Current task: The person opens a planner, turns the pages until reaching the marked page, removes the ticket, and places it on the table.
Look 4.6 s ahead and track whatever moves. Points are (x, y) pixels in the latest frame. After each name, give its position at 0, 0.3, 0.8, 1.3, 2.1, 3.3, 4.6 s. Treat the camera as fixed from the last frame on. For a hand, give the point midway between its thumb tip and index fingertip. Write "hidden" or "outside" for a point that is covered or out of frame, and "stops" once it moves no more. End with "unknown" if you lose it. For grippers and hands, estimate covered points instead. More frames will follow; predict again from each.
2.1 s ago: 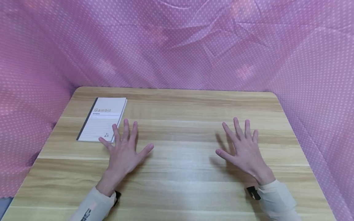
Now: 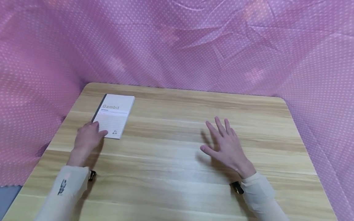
white Gambit notebook: (112, 115) (112, 115) (112, 115) (116, 116) (134, 119) (141, 120) (155, 126)
left hand: (100, 129) (100, 131) (99, 129) (103, 129) (123, 135) (130, 134) (139, 140)

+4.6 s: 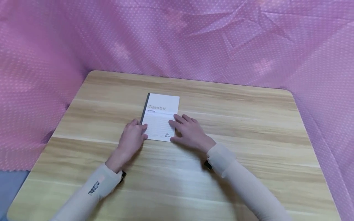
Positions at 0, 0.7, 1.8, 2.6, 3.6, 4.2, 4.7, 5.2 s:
white Gambit notebook: (160, 117) (177, 121) (196, 125) stops
left hand: (144, 131) (162, 136) (182, 141) (183, 142) (179, 140) (178, 142) stops
right hand: (167, 130) (186, 135) (206, 138) unknown

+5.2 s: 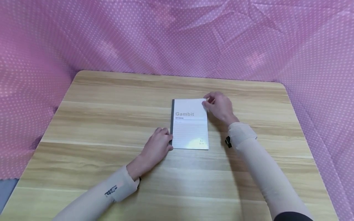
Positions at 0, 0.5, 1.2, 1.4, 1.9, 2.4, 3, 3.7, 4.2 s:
left hand: (171, 143) (171, 143) (170, 142) (170, 142) (171, 140) (189, 137) (189, 137) (172, 133) (160, 133)
right hand: (201, 101) (202, 98) (199, 94) (197, 92) (194, 88) (188, 85) (183, 83) (182, 83) (191, 85)

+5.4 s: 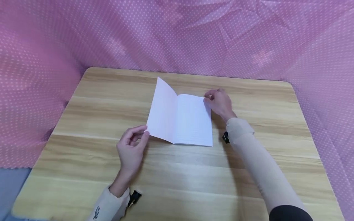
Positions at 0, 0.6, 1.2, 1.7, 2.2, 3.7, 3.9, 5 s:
left hand: (145, 130) (136, 133) (140, 140) (140, 140) (141, 141) (141, 141) (141, 141) (152, 133)
right hand: (203, 98) (203, 100) (201, 97) (203, 100) (199, 97) (198, 93) (197, 93) (188, 90)

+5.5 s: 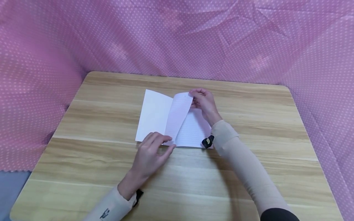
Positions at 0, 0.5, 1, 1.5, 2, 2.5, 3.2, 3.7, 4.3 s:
left hand: (170, 143) (167, 139) (148, 135) (136, 138) (135, 143) stops
right hand: (188, 93) (186, 92) (194, 90) (201, 97) (201, 102) (202, 103) (201, 98) (199, 95) (194, 91)

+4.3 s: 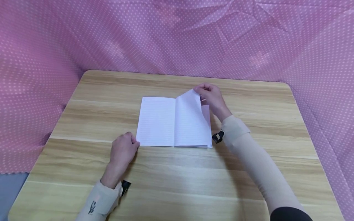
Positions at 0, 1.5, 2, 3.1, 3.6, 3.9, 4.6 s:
left hand: (135, 144) (149, 133) (145, 133) (138, 136) (136, 140) stops
right hand: (192, 90) (176, 92) (180, 91) (201, 102) (202, 101) (200, 97) (195, 92)

